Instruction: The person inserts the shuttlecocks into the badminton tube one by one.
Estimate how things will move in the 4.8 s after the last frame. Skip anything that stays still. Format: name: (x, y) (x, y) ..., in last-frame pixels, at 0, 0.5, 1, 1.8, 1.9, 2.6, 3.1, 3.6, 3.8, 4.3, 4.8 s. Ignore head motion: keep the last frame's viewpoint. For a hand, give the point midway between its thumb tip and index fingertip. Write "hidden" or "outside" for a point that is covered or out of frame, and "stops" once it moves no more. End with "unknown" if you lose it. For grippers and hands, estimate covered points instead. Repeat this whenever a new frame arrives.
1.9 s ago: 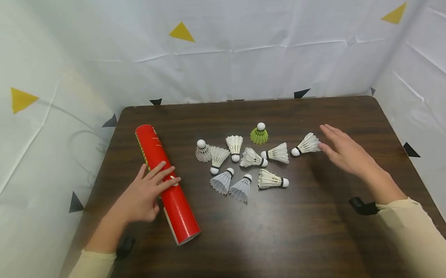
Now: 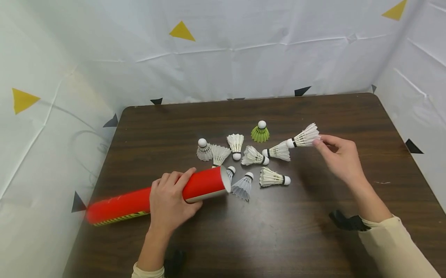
white feather shuttlecock: (305, 137) (258, 163) (233, 178) hidden hidden hidden hidden hidden hidden hidden hidden
white feather shuttlecock: (278, 152) (278, 152) (278, 152) (278, 152) (278, 152) (278, 152) (278, 152) (278, 151) (277, 150) (281, 151) (266, 160)
left hand: (201, 182) (205, 182) (205, 184) (207, 186) stops
right hand: (313, 140) (269, 168) (237, 187) (222, 196) (220, 197) (239, 188) (287, 152) (285, 151) (283, 152) (287, 155) (274, 166)

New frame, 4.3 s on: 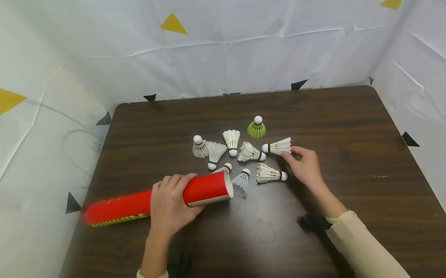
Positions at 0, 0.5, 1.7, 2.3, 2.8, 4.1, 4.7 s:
white feather shuttlecock: (278, 147) (262, 156) (230, 182) hidden hidden hidden hidden
right hand: (283, 151) (271, 163) (229, 196) (231, 202) (232, 198) (249, 188) (254, 181)

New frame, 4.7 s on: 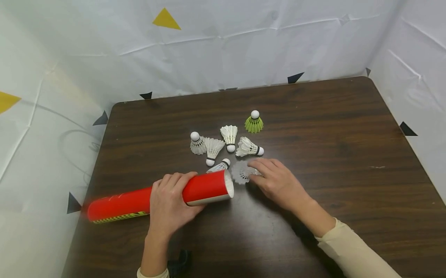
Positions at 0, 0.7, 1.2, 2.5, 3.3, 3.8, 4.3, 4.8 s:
white plastic shuttlecock: (242, 171) (256, 158) (246, 171) (231, 181) hidden hidden hidden hidden
right hand: (252, 176) (266, 163) (259, 169) (231, 185) (226, 187) (228, 189) (235, 183) (252, 147)

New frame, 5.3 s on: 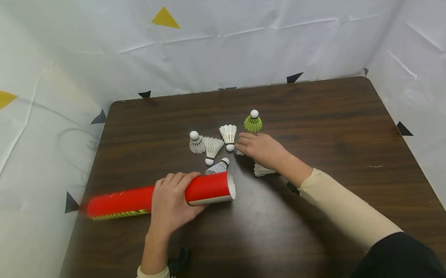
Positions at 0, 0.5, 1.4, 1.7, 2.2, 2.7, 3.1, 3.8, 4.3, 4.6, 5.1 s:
ruffled white feather shuttlecock: (241, 150) (252, 139) (242, 171) (241, 177) (237, 180) (234, 183) (233, 184) hidden hidden hidden hidden
right hand: (245, 147) (253, 144) (253, 165) (250, 172) (245, 178) (240, 183) (235, 186) (229, 185) stops

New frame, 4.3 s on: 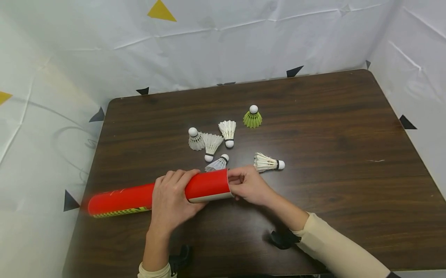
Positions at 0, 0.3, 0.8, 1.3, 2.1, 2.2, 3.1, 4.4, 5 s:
cream feather shuttlecock: (268, 163) (268, 163) (268, 163) (268, 163) hidden hidden (281, 154) (247, 179) (243, 181)
right hand: (225, 182) (226, 183) (228, 184) (255, 163) (262, 169) (263, 168) (281, 157) (258, 175) (251, 177)

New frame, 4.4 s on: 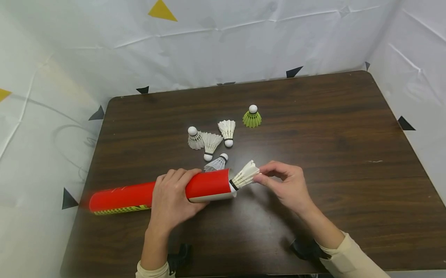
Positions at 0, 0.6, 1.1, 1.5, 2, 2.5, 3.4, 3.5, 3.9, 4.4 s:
cream feather shuttlecock: (245, 176) (240, 178) (237, 178) (235, 180) (235, 179) hidden hidden hidden hidden hidden
right hand: (257, 174) (250, 177) (243, 181) (237, 186) (234, 189) (232, 190) (246, 150) (245, 141) (233, 126) (229, 124)

